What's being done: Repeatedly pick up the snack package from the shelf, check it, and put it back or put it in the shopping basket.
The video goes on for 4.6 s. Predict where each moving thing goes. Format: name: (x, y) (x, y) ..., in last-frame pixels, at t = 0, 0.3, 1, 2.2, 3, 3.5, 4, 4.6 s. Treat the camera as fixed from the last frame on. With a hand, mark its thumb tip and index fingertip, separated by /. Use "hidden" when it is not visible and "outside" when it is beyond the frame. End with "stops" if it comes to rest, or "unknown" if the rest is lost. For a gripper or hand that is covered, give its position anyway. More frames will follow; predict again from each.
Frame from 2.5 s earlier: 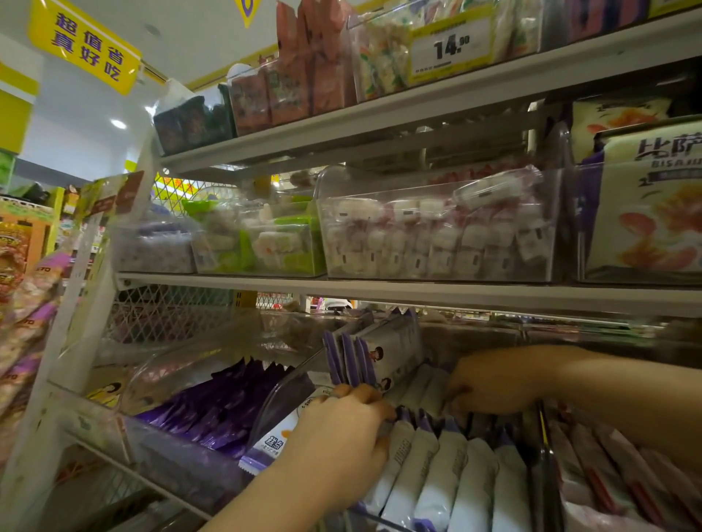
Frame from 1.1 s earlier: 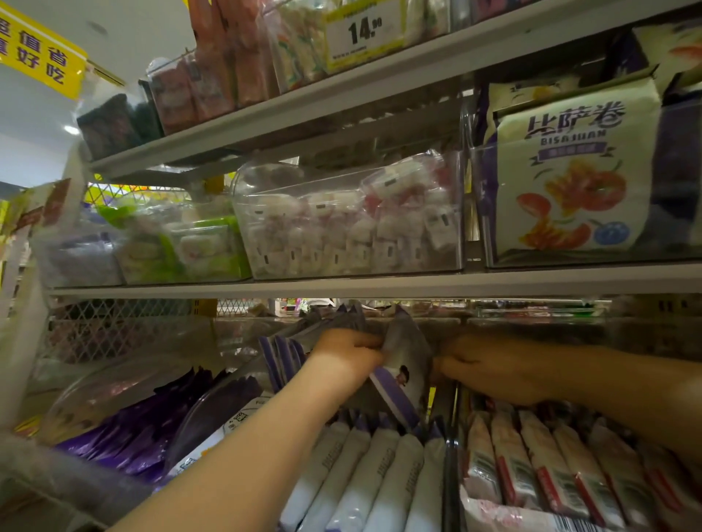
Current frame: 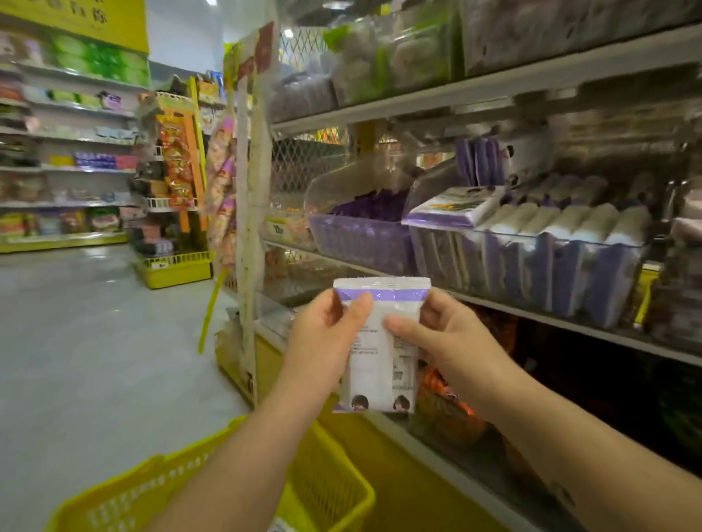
white and purple seaweed roll packet: (381, 346) (384, 389) (388, 395) (399, 376) (400, 387) (367, 367) (384, 361) (403, 366)
left hand: (370, 295)/(377, 298) (374, 354)/(381, 347) (357, 343)/(373, 344) (397, 387)/(405, 364) (387, 383)/(400, 354) (355, 364)/(364, 338) (393, 411)/(387, 361) (402, 422)/(385, 345)
right hand: (391, 319)/(386, 292) (406, 348)/(383, 349) (412, 395)/(386, 386) (401, 395)/(388, 375) (409, 383)/(407, 332) (400, 423)/(386, 361) (405, 405)/(398, 369) (415, 382)/(401, 380)

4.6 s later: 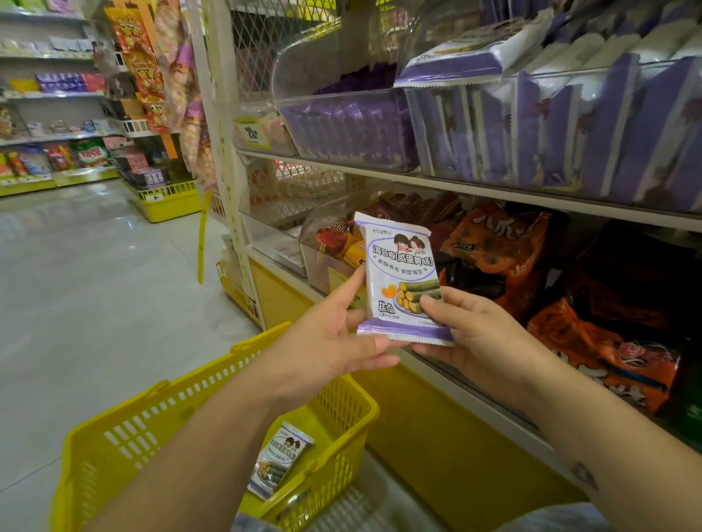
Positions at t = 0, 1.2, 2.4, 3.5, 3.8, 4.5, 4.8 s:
white and purple seaweed roll packet: (400, 281) (384, 298) (388, 314) (397, 268) (518, 86) outside outside
left hand: (398, 346)/(378, 258) (388, 309)/(384, 268) (356, 297)/(378, 271) (380, 260)/(387, 222) (473, 98)/(507, 54) outside outside
right hand: (416, 299)/(398, 298) (393, 313)/(403, 270) (380, 342)/(378, 286) (420, 302)/(405, 251) (552, 168)/(533, 78) outside outside

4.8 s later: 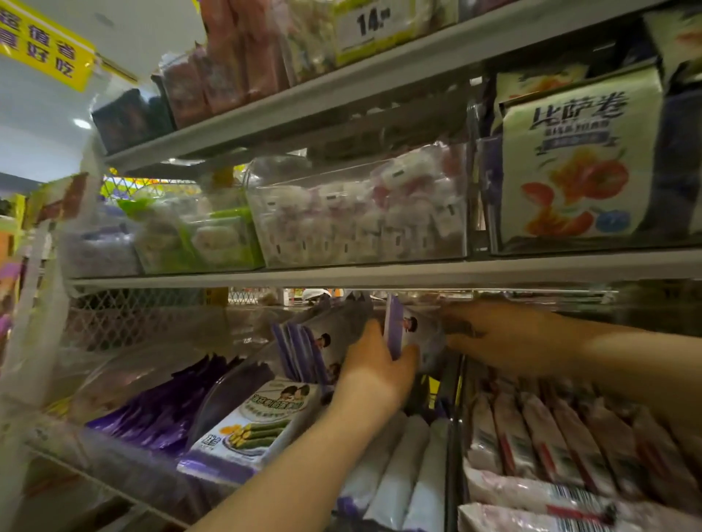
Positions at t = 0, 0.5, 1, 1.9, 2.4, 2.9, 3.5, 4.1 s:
white and purple seaweed roll packet: (414, 332) (416, 370) (426, 373) hidden hidden hidden hidden hidden
white and purple seaweed roll packet: hidden hidden hidden (403, 347) (193, 461) outside outside outside
left hand: (411, 341)/(397, 338) (418, 390)/(428, 339) (436, 389)/(417, 403) (353, 318)/(375, 334) (117, 417)/(138, 431) outside outside outside
right hand: (439, 333)/(405, 312) (441, 338)/(438, 345) (442, 336)/(438, 346) (430, 342)/(400, 305) outside/(178, 391) outside outside outside

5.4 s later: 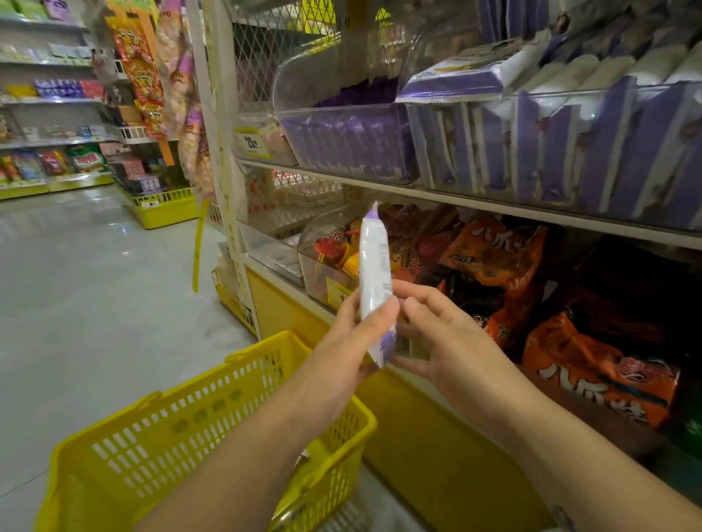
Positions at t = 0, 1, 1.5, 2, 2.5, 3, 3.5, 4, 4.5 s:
white and purple seaweed roll packet: (375, 285) (397, 292) (368, 282) (382, 308) (400, 335) (387, 355) (401, 348) (411, 335) (405, 341)
left hand: (406, 305)/(388, 276) (381, 327)/(389, 289) (352, 296)/(366, 282) (375, 317)/(304, 252) (398, 325)/(389, 296) (373, 302)/(368, 320) (383, 318)/(379, 324) (416, 379)/(398, 300) (436, 324)/(424, 295)
right hand: (399, 300)/(377, 285) (434, 292)/(421, 240) (408, 315)/(402, 272) (403, 321)/(410, 286) (408, 308)/(418, 263) (383, 329)/(367, 293) (398, 314)/(378, 281) (408, 299)/(388, 281) (418, 307)/(393, 291)

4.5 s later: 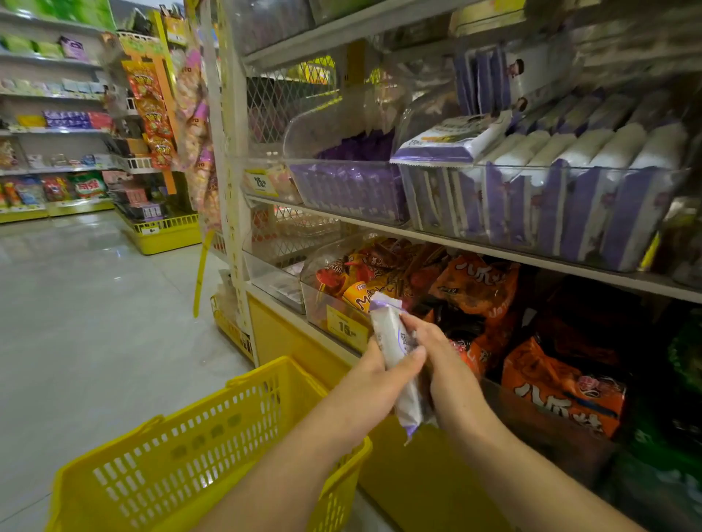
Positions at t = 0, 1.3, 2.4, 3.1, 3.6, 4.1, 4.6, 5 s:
white and purple seaweed roll packet: (399, 362) outside (668, 64) hidden hidden hidden hidden hidden
white and purple seaweed roll packet: (452, 138) (452, 138) (452, 138) (452, 138) (470, 104) (492, 64) (517, 46) (484, 77)
bunch of white and purple snack packets: (507, 77) (507, 77) (507, 77) (507, 77) (507, 77) (507, 77) (542, 67) (511, 97)
left hand: (426, 347)/(416, 321) (638, 52)/outside (676, 99)/outside (686, 87)/(673, 115) (528, 135)/(512, 102) (492, 46)/(495, 73) (517, 39)/(528, 1) (499, 100)/(500, 35)
right hand: (410, 332)/(389, 318) outside (690, 44)/(687, 83) (694, 39)/(696, 81) (606, 90)/(589, 95) (488, 84)/outside (529, 69)/(527, 46) (511, 93)/(496, 45)

